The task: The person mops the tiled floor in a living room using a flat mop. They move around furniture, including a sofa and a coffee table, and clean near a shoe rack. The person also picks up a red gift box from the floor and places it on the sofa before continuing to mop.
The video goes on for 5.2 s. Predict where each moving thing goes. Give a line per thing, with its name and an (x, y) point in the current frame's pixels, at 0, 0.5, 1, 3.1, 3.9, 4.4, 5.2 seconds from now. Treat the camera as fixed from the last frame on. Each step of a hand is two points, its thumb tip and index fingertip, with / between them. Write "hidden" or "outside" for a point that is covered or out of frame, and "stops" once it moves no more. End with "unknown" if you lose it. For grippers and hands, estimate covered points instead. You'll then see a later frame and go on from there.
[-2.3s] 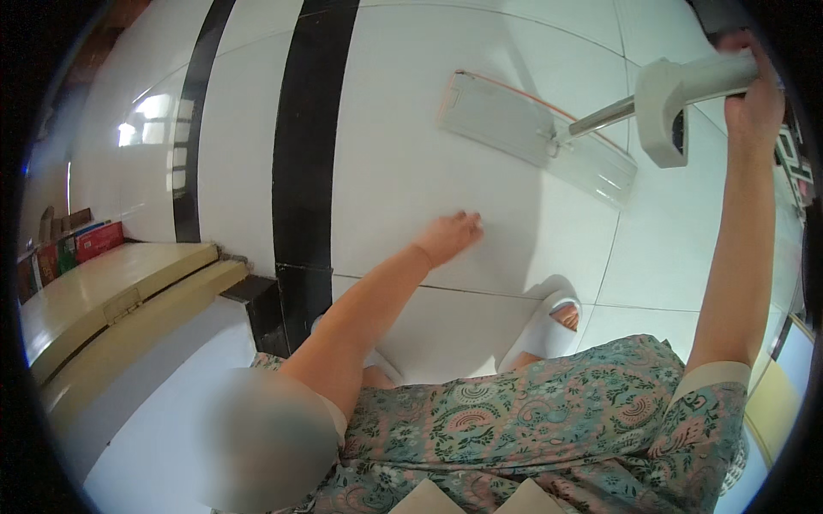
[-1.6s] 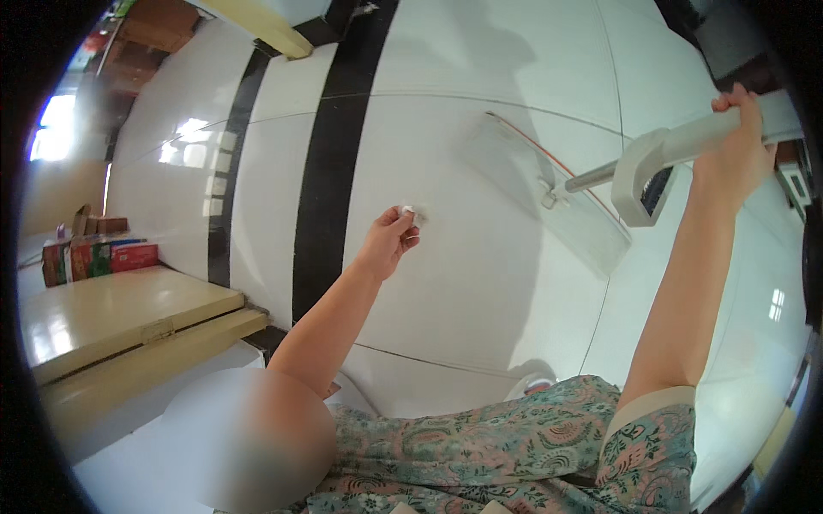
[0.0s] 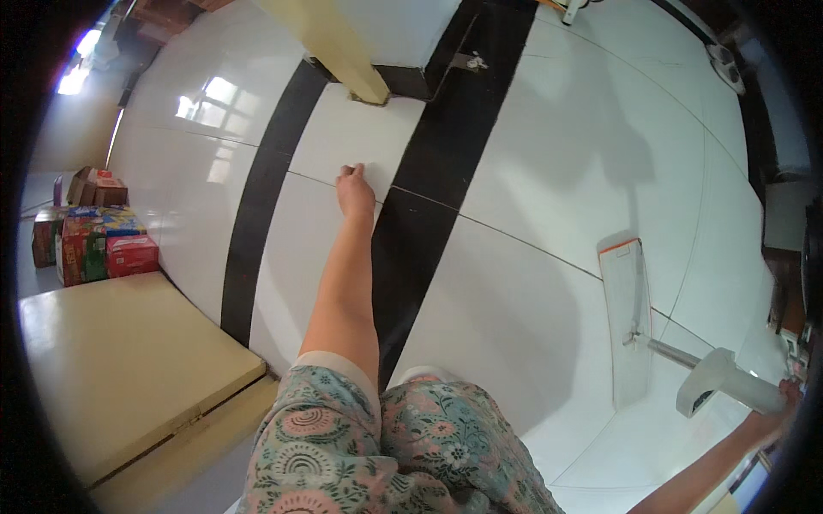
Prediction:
crumpled white tissue: (351, 171) (480, 218) (504, 188) (650, 449) outside hidden hidden
left hand: (365, 178)/(365, 165) (473, 230)/(485, 212) (500, 208)/(507, 188) (652, 444)/(654, 439) (478, 513)/(481, 504) unknown

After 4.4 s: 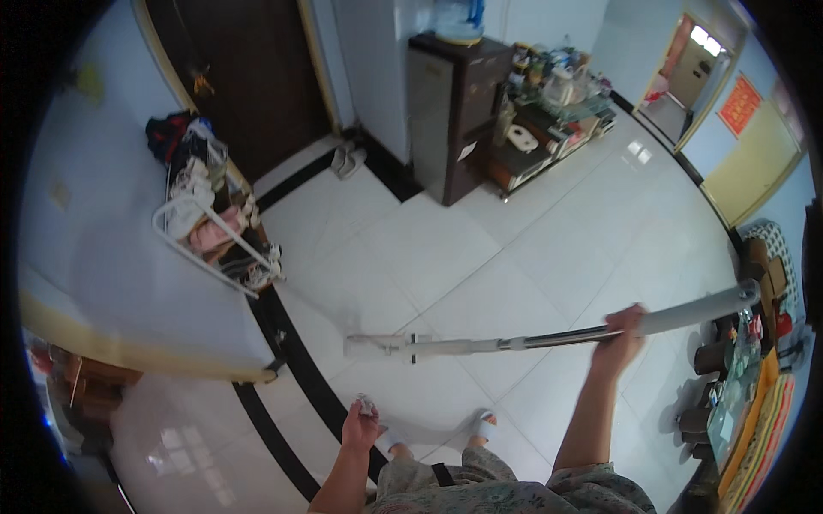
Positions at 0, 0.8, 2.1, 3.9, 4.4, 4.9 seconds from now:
flat mop with white and steel handle: (514, 343) (379, 495) (428, 421) (372, 442) (398, 399) (547, 377)
crumpled white tissue: (366, 407) (306, 430) (408, 406) (366, 434) (370, 414) (606, 351)
left hand: (357, 403)/(360, 400) (298, 429)/(303, 423) (406, 409)/(413, 403) (359, 434)/(368, 429) (362, 407)/(376, 405) (606, 344)/(612, 351)
right hand: (627, 308)/(623, 316) outside (397, 394)/(387, 373) (377, 396)/(371, 403) (439, 366)/(439, 370) (579, 364)/(578, 367)

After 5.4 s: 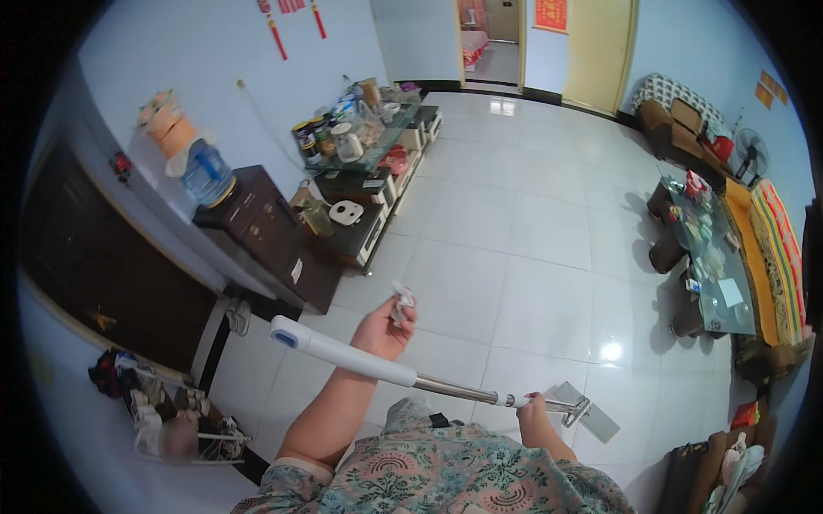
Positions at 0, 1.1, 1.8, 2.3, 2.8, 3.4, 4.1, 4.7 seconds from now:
flat mop with white and steel handle: (499, 400) (540, 302) (543, 298) (581, 307) (643, 402) (677, 469) outside hidden
crumpled white tissue: (403, 302) (466, 100) (553, 81) (636, 133) (721, 251) (758, 388) hidden hidden
left hand: (395, 296)/(405, 292) (464, 97)/(468, 94) (554, 69)/(558, 82) (637, 140)/(635, 144) (701, 304)/(706, 302) (754, 396)/(752, 397) unknown
right hand: (529, 392)/(529, 396) (563, 319)/(561, 321) (563, 326)/(559, 327) (542, 392)/(540, 388) (612, 429)/(609, 428) (635, 482)/(632, 481) outside outside

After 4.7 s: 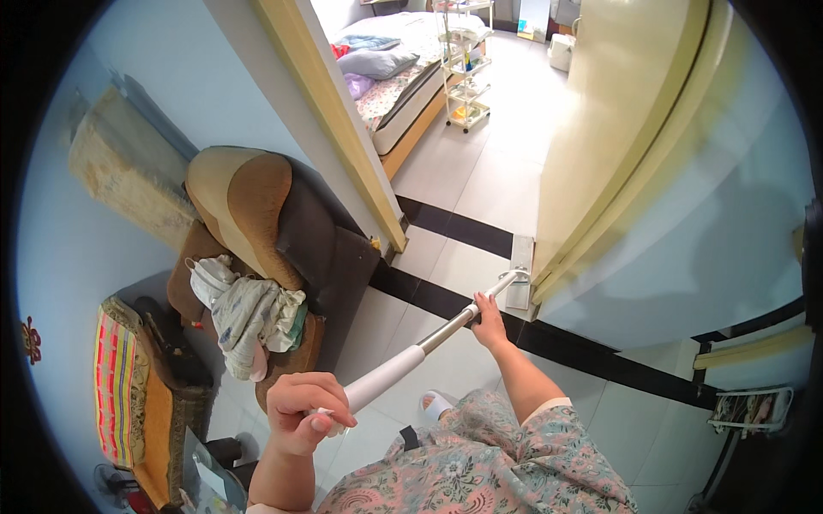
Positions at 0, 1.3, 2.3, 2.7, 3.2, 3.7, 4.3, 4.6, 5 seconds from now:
flat mop with white and steel handle: (463, 317) (343, 391) (322, 461) (338, 419) (423, 295) (370, 445) (398, 479) (477, 437) (593, 428)
crumpled white tissue: (329, 421) outside outside (233, 513) hidden hidden hidden hidden hidden
left hand: (334, 427)/(350, 423) outside outside outside (375, 372)/(363, 373) outside outside outside (546, 480)/(541, 478)
right hand: (471, 318)/(472, 297) (362, 387)/(358, 383) (325, 460)/(327, 456) (348, 420)/(349, 418) (425, 303)/(423, 298) (371, 431)/(379, 428) (401, 458)/(399, 458) (462, 418)/(460, 417) (578, 419)/(576, 416)

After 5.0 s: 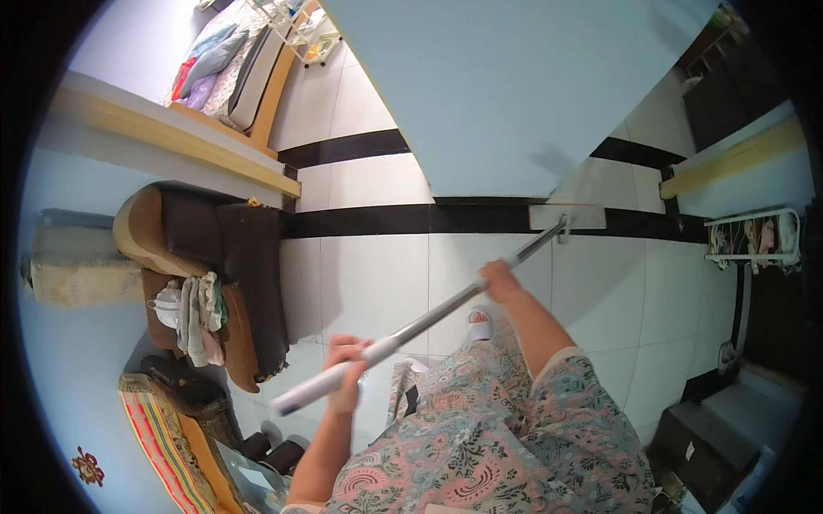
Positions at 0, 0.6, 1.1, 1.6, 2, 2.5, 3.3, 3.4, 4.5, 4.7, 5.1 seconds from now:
flat mop with white and steel handle: (473, 290) (355, 329) (311, 354) (570, 270) (649, 282) (515, 407) (702, 300) (730, 281) (723, 337) (734, 317) (754, 314)
left hand: (361, 363)/(359, 361) (245, 437)/(243, 433) (197, 456)/(199, 454) (500, 345)/(498, 342) (634, 341)/(631, 331) outside (710, 340)/(707, 337) (742, 313)/(742, 313) (750, 383)/(744, 381) (761, 346)/(756, 346) (771, 335)/(770, 333)
right hand: (486, 284)/(480, 281) (371, 315)/(365, 313) (320, 343)/(319, 339) (546, 267)/(546, 264) (620, 276)/(622, 272) (482, 390)/(485, 381) (674, 291)/(677, 280) (702, 271)/(706, 270) (692, 326)/(693, 325) (708, 308)/(709, 306) (733, 307)/(736, 305)

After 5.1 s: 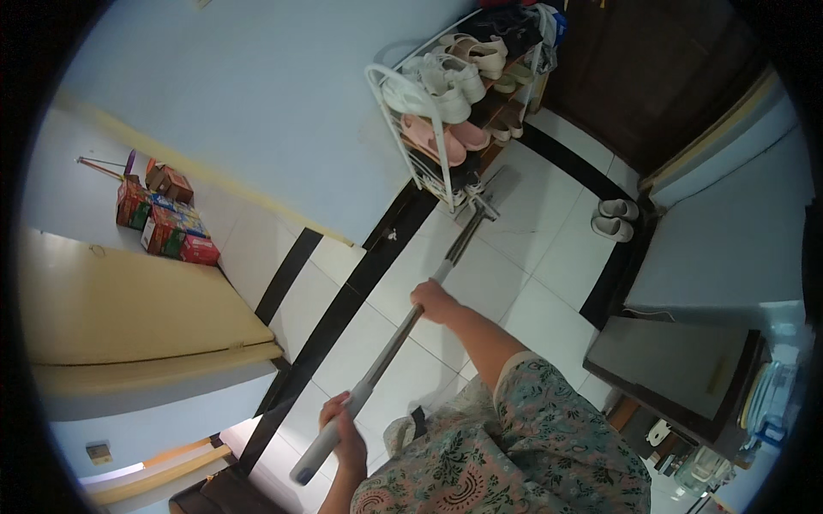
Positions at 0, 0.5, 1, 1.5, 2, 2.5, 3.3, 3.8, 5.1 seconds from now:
flat mop with white and steel handle: (414, 315) (438, 261) (530, 154) (593, 101) (603, 70) (669, 84) (640, 121) (641, 129) (639, 139)
crumpled white tissue: hidden hidden hidden hidden (601, 47) hidden hidden (498, 150) (516, 167)
left hand: (345, 412)/(342, 410) (360, 341)/(356, 335) (503, 179)/(497, 179) (583, 73)/(578, 71) (602, 39)/(593, 39) (584, 85)/(582, 96) (527, 167)/(524, 171) (490, 137)/(496, 142) (517, 159)/(517, 159)
right hand: (418, 311)/(417, 307) (438, 266)/(439, 263) (518, 171)/(517, 165) (577, 125)/(577, 118) (596, 93)/(599, 84) (660, 82)/(662, 86) (644, 103)/(656, 104) (647, 109)/(659, 111) (646, 127)/(652, 127)

